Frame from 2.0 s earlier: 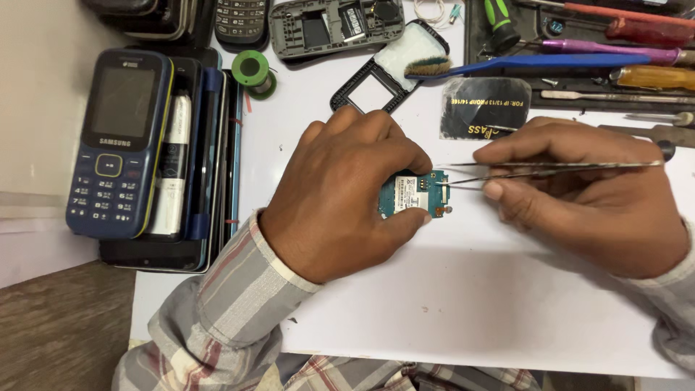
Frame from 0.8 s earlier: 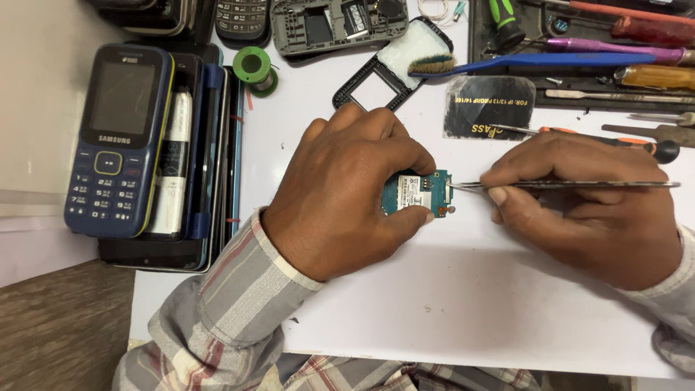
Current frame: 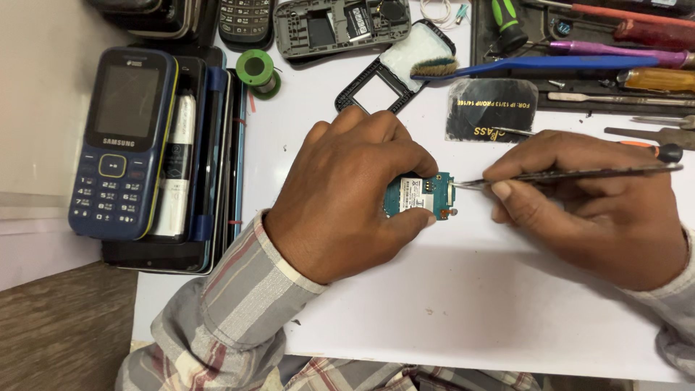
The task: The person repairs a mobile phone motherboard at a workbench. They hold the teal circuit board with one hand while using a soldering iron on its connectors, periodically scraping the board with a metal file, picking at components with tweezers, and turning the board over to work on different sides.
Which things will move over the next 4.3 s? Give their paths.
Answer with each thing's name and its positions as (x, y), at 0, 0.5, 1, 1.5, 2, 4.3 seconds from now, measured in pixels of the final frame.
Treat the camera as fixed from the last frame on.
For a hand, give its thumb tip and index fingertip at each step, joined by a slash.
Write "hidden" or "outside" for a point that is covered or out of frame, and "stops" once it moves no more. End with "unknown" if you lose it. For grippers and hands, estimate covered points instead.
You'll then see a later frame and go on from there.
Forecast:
teal phone circuit board: (403, 198) (400, 196) (502, 220) (616, 250) outside outside
dark metal tweezers: (567, 175) (579, 155) (615, 214) (613, 224) (612, 233) (612, 233)
left hand: (423, 222)/(427, 178) (409, 222)/(408, 179) (534, 251)/(506, 172) (655, 285)/(619, 196) outside outside
right hand: (506, 196)/(493, 184) (510, 177)/(505, 153) (554, 225)/(542, 215) (644, 227)/(625, 187) outside unknown

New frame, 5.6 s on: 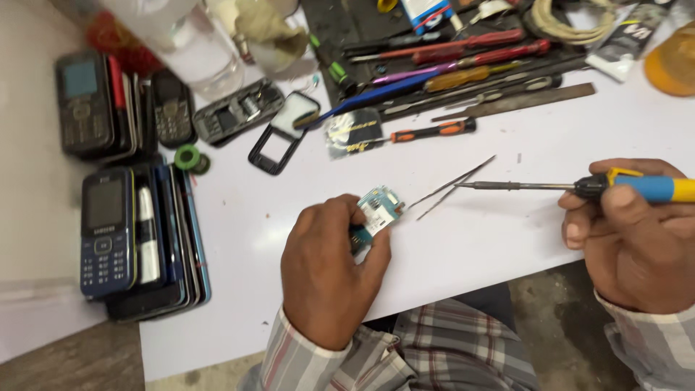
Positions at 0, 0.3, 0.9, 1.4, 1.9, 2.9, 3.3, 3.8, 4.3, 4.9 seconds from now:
blue and yellow soldering iron: (608, 187) (558, 194) (526, 215) (536, 204) (544, 219) (529, 249) (557, 208) (542, 224) (545, 243) (548, 243)
left hand: (382, 235)/(360, 212) (376, 238)/(352, 200) (380, 241)/(345, 181) (383, 246)/(340, 179) (351, 266)/(318, 203) (375, 271)/(338, 209) (345, 263)/(372, 194) (368, 238)/(371, 172) (381, 239)/(379, 171) (382, 238)/(379, 171)
right hand: (620, 188)/(607, 182) (547, 207)/(554, 191) (517, 224)/(520, 207) (538, 214)/(549, 194) (563, 225)/(552, 205) (525, 261)/(530, 227) (565, 224)/(569, 213) (538, 237)/(548, 210) (535, 252)/(550, 222) (540, 252)/(555, 222)

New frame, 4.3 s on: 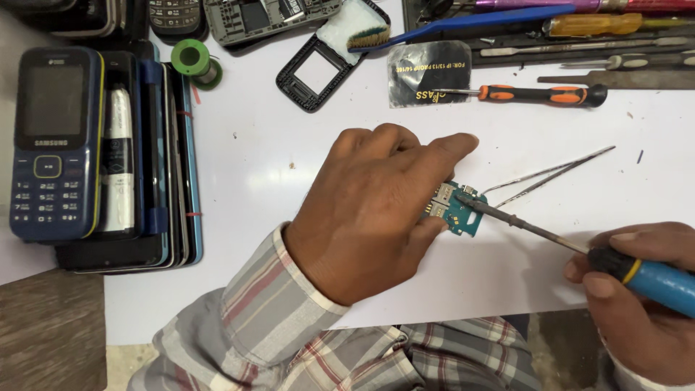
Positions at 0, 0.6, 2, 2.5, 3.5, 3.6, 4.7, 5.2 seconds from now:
teal phone circuit board: (437, 202) (435, 201) (434, 201) (446, 203) (450, 211) (452, 211) (443, 204) (443, 204)
blue and yellow soldering iron: (617, 264) (618, 264) (615, 264) (646, 244) (662, 221) (666, 215) (658, 209) (693, 210)
left hand: (434, 226)/(468, 138) (436, 224)/(466, 137) (436, 223)/(467, 135) (454, 221)/(479, 164) (468, 186)/(446, 176) (462, 185)/(446, 178) (341, 102)/(325, 63) (520, 97)/(517, 74)
right hand: (600, 272)/(631, 242) (604, 273)/(635, 242) (601, 273)/(630, 240) (645, 256)/(647, 239) outside/(678, 232) outside/(676, 232) (689, 228)/(654, 228) outside/(683, 231)

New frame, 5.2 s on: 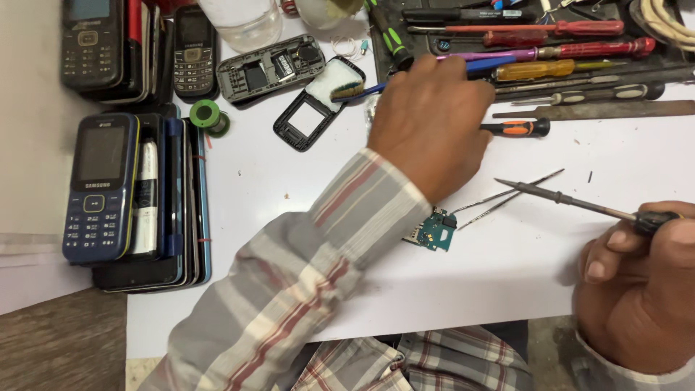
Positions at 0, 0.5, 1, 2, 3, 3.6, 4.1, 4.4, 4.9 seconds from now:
blue and yellow soldering iron: (646, 222) (651, 222) (679, 218) (606, 246) (602, 248) (613, 242) (614, 243) (602, 251) (609, 247)
flat metal file: (603, 111) (603, 111) (597, 112) (507, 148) stops
orange and black screwdriver: (489, 129) (487, 85) (478, 85) (462, 86) stops
left hand: (479, 131)/(474, 112) (449, 86)/(455, 84) (489, 108)/(491, 111) (455, 174)/(443, 167) (447, 168)/(439, 172) stops
right hand: (673, 239)/(642, 242) (683, 241)/(642, 243) (694, 247)/(664, 243) (577, 245)/(604, 220) (573, 240)/(599, 218) (585, 243)/(610, 218) (582, 243)/(609, 224) (578, 245)/(603, 224) (582, 252)/(607, 231)

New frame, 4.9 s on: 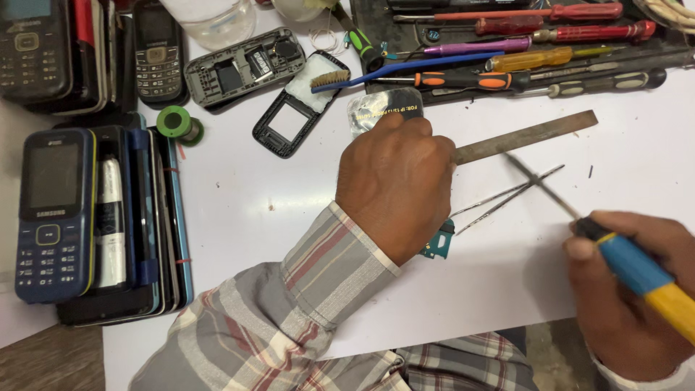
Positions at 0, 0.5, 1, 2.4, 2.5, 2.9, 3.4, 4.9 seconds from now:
teal phone circuit board: (434, 242) (434, 242) (434, 242) (434, 242) (434, 242) (434, 242) (434, 242) (395, 223)
blue and yellow soldering iron: (610, 242) (616, 235) (621, 234) (613, 242) (602, 249) (602, 249) (599, 251) (620, 261)
left hand: (437, 166)/(432, 173) (439, 166)/(433, 172) (441, 167)/(434, 170) (440, 170)/(433, 174) (440, 166)/(436, 171) (441, 169)/(435, 174) (438, 168)/(434, 174) (405, 256)/(408, 196)
right hand: (582, 248)/(607, 226) (585, 241)/(610, 226) (590, 241)/(617, 220) (582, 246)/(609, 228) (576, 244)/(605, 232) (574, 245)/(603, 225) (576, 247)/(601, 231) (615, 273)/(623, 234)

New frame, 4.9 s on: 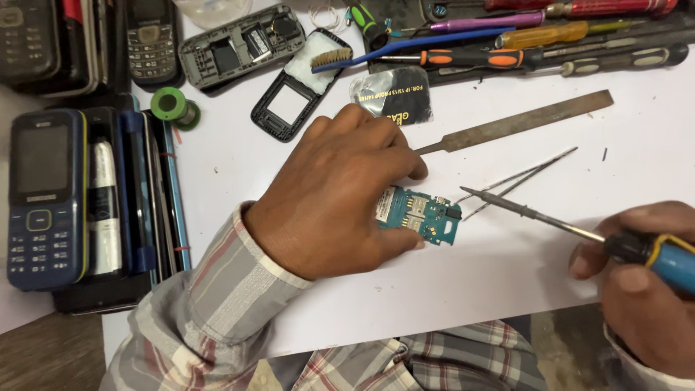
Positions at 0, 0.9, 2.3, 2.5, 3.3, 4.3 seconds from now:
blue and yellow soldering iron: (632, 248) (604, 278) (598, 272) stops
left hand: (410, 242)/(413, 181) (412, 236)/(412, 203) stops
right hand: (627, 260)/(635, 220) (588, 290)/(602, 252) (583, 284)/(591, 247) (582, 285)/(589, 249) (586, 282)/(596, 245) (586, 282)/(594, 246)

